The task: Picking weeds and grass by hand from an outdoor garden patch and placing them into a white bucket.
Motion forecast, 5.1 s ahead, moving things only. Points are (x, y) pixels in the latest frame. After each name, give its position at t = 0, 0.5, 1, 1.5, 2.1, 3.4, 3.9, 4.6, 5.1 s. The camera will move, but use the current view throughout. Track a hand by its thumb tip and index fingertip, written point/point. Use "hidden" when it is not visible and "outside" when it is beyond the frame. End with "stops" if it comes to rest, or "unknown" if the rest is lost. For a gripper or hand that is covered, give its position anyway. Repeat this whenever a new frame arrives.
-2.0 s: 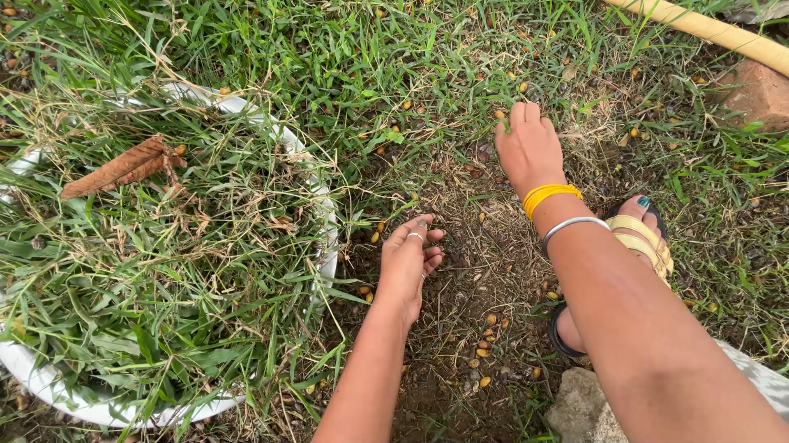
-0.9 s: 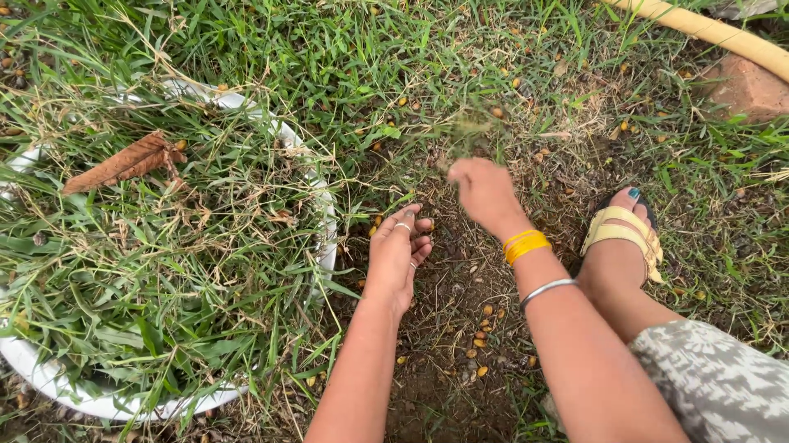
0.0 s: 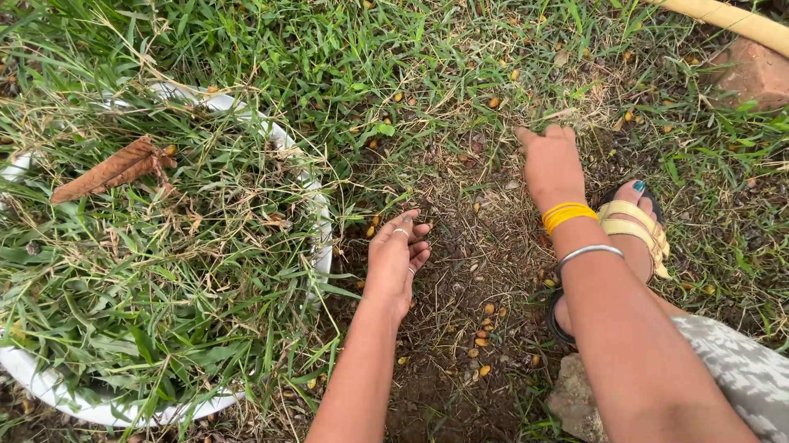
bunch of grass and weeds: (536, 118) (497, 144) (435, 187) (502, 122) (533, 87) (492, 81) (488, 111) (485, 113) (445, 145)
right hand: (536, 151)/(519, 131) (493, 164)/(498, 167) (457, 194)/(458, 192) (492, 125)/(507, 138) (531, 112)/(527, 106) (502, 104)/(498, 99) (480, 143)/(465, 125) (480, 151)/(467, 136) (453, 170)/(451, 162)

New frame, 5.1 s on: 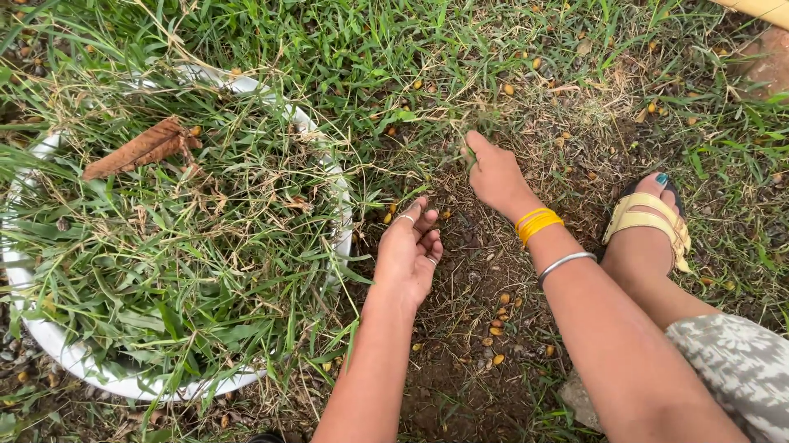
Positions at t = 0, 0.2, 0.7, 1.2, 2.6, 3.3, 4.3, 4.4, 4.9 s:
bunch of grass and weeds: (466, 133) (487, 141) (419, 145) (450, 147) (440, 160) (457, 162) (494, 184) (494, 186) (433, 231)
left hand: (415, 208)/(424, 200) (414, 206)/(423, 198) (409, 212)/(418, 203) (402, 216)/(410, 206) (424, 235)/(437, 224) (449, 263)/(461, 253) (448, 257)/(459, 247) (446, 258)/(457, 248) (418, 225)/(454, 235)
right hand: (473, 158)/(472, 150) (490, 160)/(484, 143) (392, 157)/(428, 167) (436, 159)/(447, 167) (410, 200)/(439, 172) (451, 166)/(470, 144) (481, 202)/(494, 206) (480, 206)/(495, 213) (430, 252)/(438, 247)

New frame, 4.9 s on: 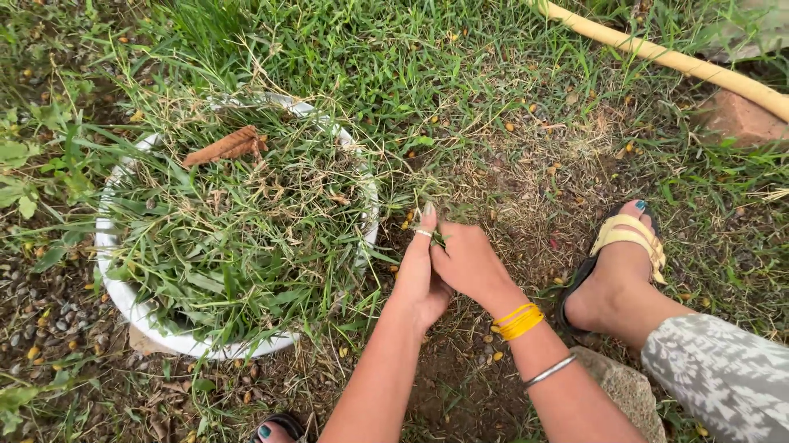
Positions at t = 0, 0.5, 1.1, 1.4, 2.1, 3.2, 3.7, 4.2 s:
bunch of grass and weeds: (438, 221) (389, 205) (188, 191) hidden hidden hidden hidden hidden
left hand: (426, 213)/(455, 224) (383, 190)/(395, 193) (214, 203)/(216, 211) (201, 208)/(151, 194) (231, 214)/(170, 201) (325, 242)/(283, 202) (303, 229)/(265, 193) (284, 233)/(271, 199)
right hand: (435, 240)/(442, 237) (397, 243)/(400, 213) (224, 231)/(219, 164) (242, 242)/(225, 195) (299, 239)/(282, 184) (364, 311)/(372, 286) (316, 254)/(310, 248) (316, 246)/(322, 249)

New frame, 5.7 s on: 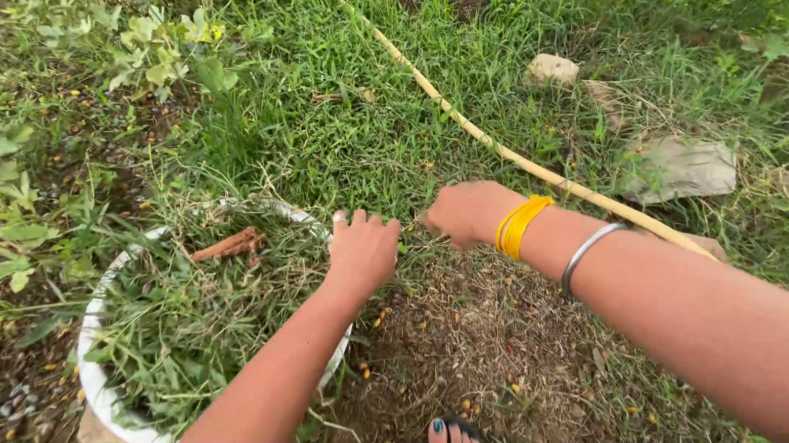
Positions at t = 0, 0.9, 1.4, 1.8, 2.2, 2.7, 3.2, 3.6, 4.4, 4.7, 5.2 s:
bunch of green grass stems: hidden hidden (466, 223) (497, 209) (525, 211) (536, 239) (403, 201) (407, 197) (387, 196) stops
left hand: (385, 252)/(386, 233) (395, 247)/(390, 249) (375, 259)/(377, 259) (402, 250)/(388, 245) (396, 242)/(389, 240) (395, 242)/(394, 243) (408, 239)/(408, 186) (419, 202)/(433, 206) (394, 201)/(405, 210) stops
right hand: (463, 235)/(440, 232) (445, 219)/(441, 214) (464, 234)/(471, 240) (498, 228)/(504, 233) (517, 221)/(525, 236) (531, 244)/(535, 259) (410, 212)/(422, 222) (411, 227)/(415, 220) (427, 266)/(424, 256) stops

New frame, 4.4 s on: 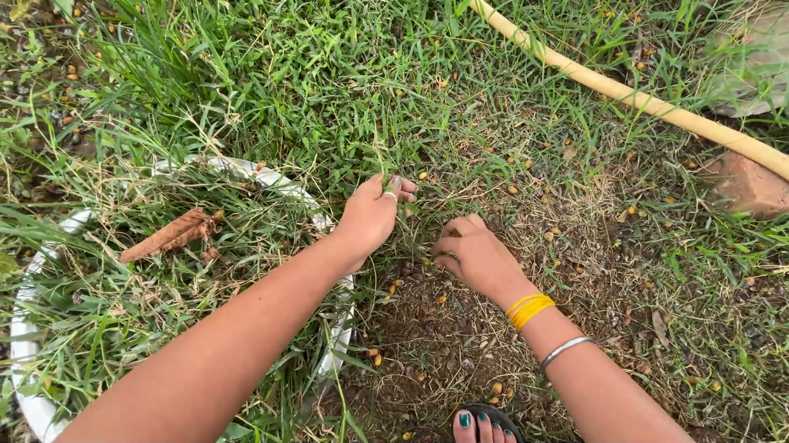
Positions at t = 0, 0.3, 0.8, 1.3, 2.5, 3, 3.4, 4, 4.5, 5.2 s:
bunch of green grass stems: (386, 175) (387, 181) (390, 176) (396, 180) (418, 214) (388, 185) (391, 191) (410, 195) (420, 193) (415, 200)
grass clump with dry roots: hidden hidden hidden hidden hidden (483, 163) (478, 158) (475, 164) (486, 174) (504, 160)
left hand: (395, 182)/(410, 192) (397, 191)/(412, 201) (399, 189)/(413, 197) (404, 193)/(417, 198) (431, 224)/(445, 232) (395, 197)/(409, 201) (401, 202)/(414, 209) (421, 208)/(429, 216) (421, 210)/(431, 216) (421, 215)/(431, 223)
right hand: (440, 264)/(436, 250) (441, 263)/(438, 238) (440, 257)/(438, 244) (440, 255)/(437, 245) (428, 255)/(429, 239) (472, 196)/(473, 178) (453, 185)/(456, 174) (467, 185)/(472, 183) (482, 203)/(489, 203) (519, 163)/(530, 163)

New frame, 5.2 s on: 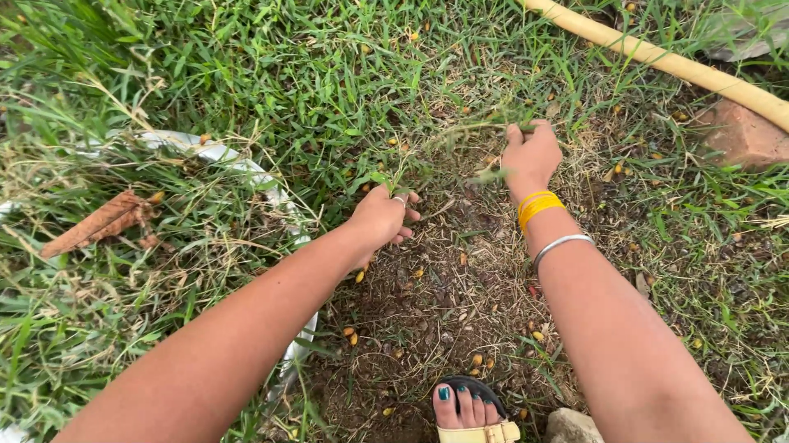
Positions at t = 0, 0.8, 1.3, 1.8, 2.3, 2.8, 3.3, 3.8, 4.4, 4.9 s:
bunch of green grass stems: (394, 180) (408, 178) (409, 177) (405, 181) (404, 183) (404, 185) (404, 186) (416, 166) (415, 172) (403, 187)
grass clump with dry roots: (491, 128) (483, 143) (514, 140) (488, 133) (481, 131) (474, 139) (456, 148) (435, 183) hidden hidden
left hand: (402, 195)/(414, 203) (414, 194)/(426, 201) (415, 194)/(429, 201) (413, 195)/(427, 202) (410, 199)/(424, 204) (412, 199)/(425, 207) (411, 201)/(424, 209) (429, 177)/(442, 181) (418, 197)/(431, 197) (405, 216)/(418, 208)
right hand: (507, 130)/(519, 130) (504, 156)/(504, 162) (544, 152)/(541, 160) (471, 176)/(501, 132) (496, 158)/(507, 142) (502, 160)/(507, 151) (508, 176)/(507, 175) (479, 221)/(466, 206) (453, 256)/(440, 240) (446, 271)/(433, 255)

